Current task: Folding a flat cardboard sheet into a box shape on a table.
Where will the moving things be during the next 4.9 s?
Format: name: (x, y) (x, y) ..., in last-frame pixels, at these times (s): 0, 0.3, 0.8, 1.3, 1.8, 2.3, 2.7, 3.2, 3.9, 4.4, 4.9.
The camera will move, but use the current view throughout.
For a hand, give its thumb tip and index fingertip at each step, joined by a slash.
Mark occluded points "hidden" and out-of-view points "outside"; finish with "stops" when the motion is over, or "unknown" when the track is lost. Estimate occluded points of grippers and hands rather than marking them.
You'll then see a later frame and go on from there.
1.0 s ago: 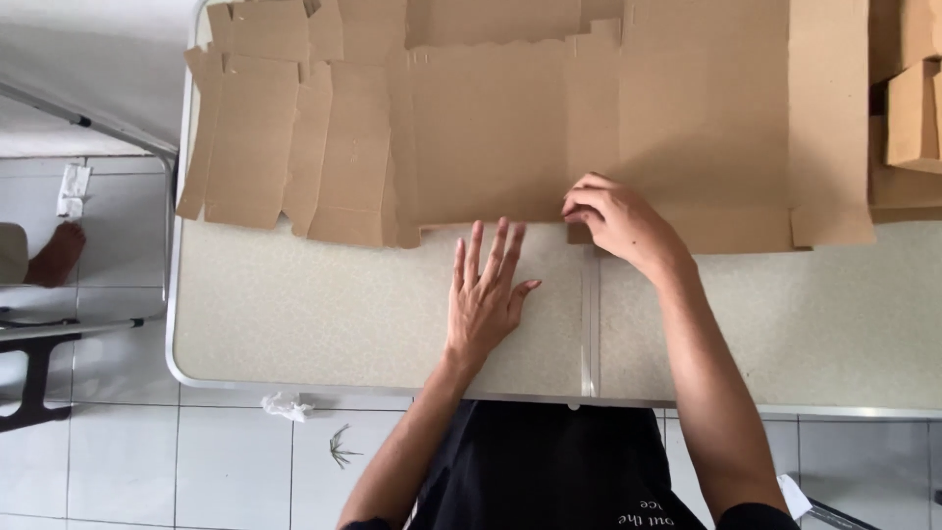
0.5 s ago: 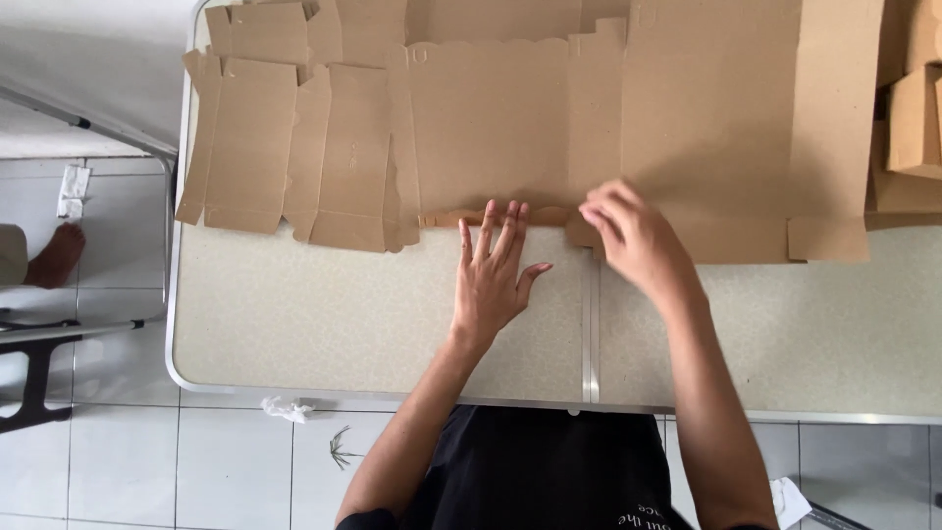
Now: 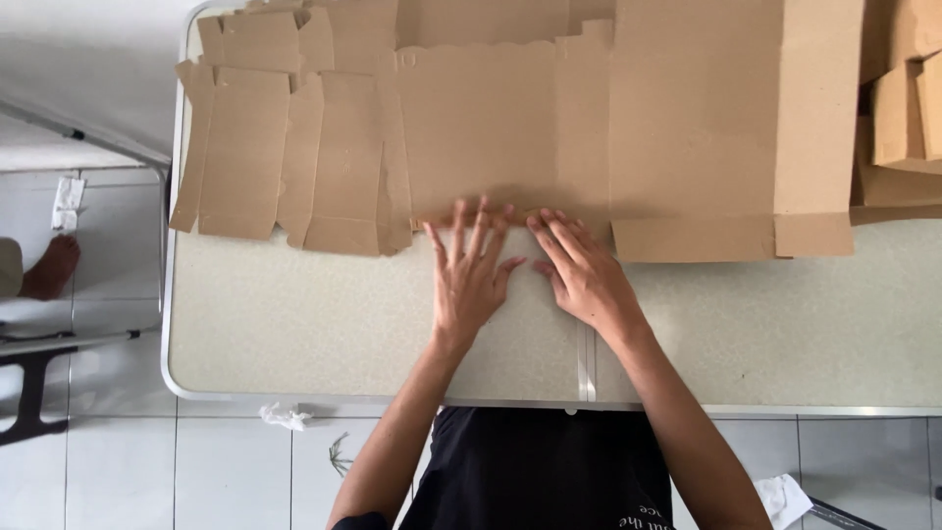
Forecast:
large brown cardboard box blank: (615, 132) (612, 133) (610, 127) (603, 127) stops
left hand: (526, 257)/(509, 204) (507, 257)/(480, 205) (514, 260)/(504, 211) (486, 236)/(486, 235) (497, 263)/(497, 247) (530, 232)/(522, 234) (530, 232)/(537, 224) (546, 266)/(550, 223) (525, 263)/(512, 220) (502, 268)/(483, 223) (483, 256)/(494, 227)
right hand: (534, 265)/(527, 223) (535, 259)/(525, 221) (537, 258)/(527, 220) (547, 247)/(546, 207) (554, 259)/(549, 236) (572, 235)/(554, 219) (557, 206)/(568, 196) (565, 195)/(574, 202) (551, 248)/(537, 224) (542, 250)/(523, 233) (543, 251)/(537, 236)

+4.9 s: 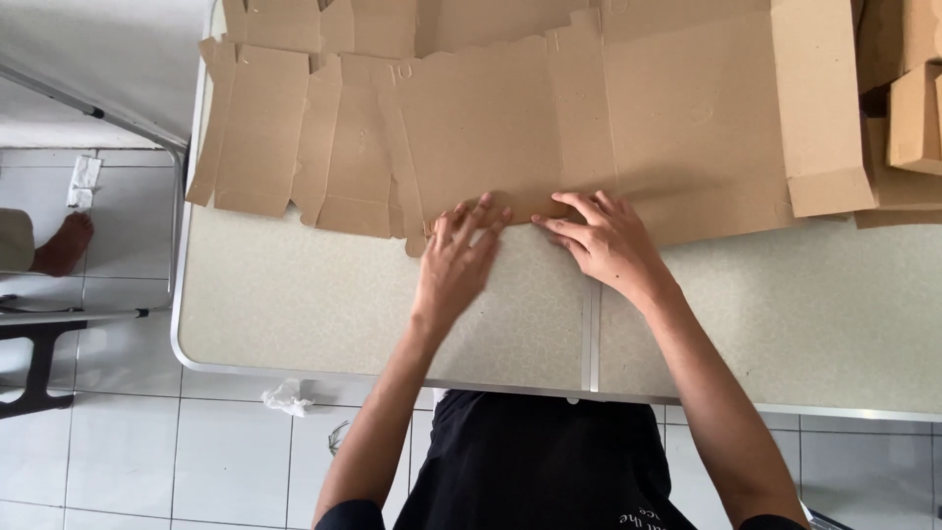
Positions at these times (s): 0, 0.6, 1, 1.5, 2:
large brown cardboard box blank: (614, 118) (571, 118) (571, 120) (564, 119) (559, 120)
left hand: (494, 241)/(505, 212) (503, 290)/(501, 280) (455, 235)/(433, 203) (422, 224)/(388, 199) (499, 245)/(500, 211)
right hand: (554, 238)/(548, 223) (566, 242)/(558, 240) (607, 241)/(594, 229) (623, 212)/(606, 193) (639, 198)/(604, 192)

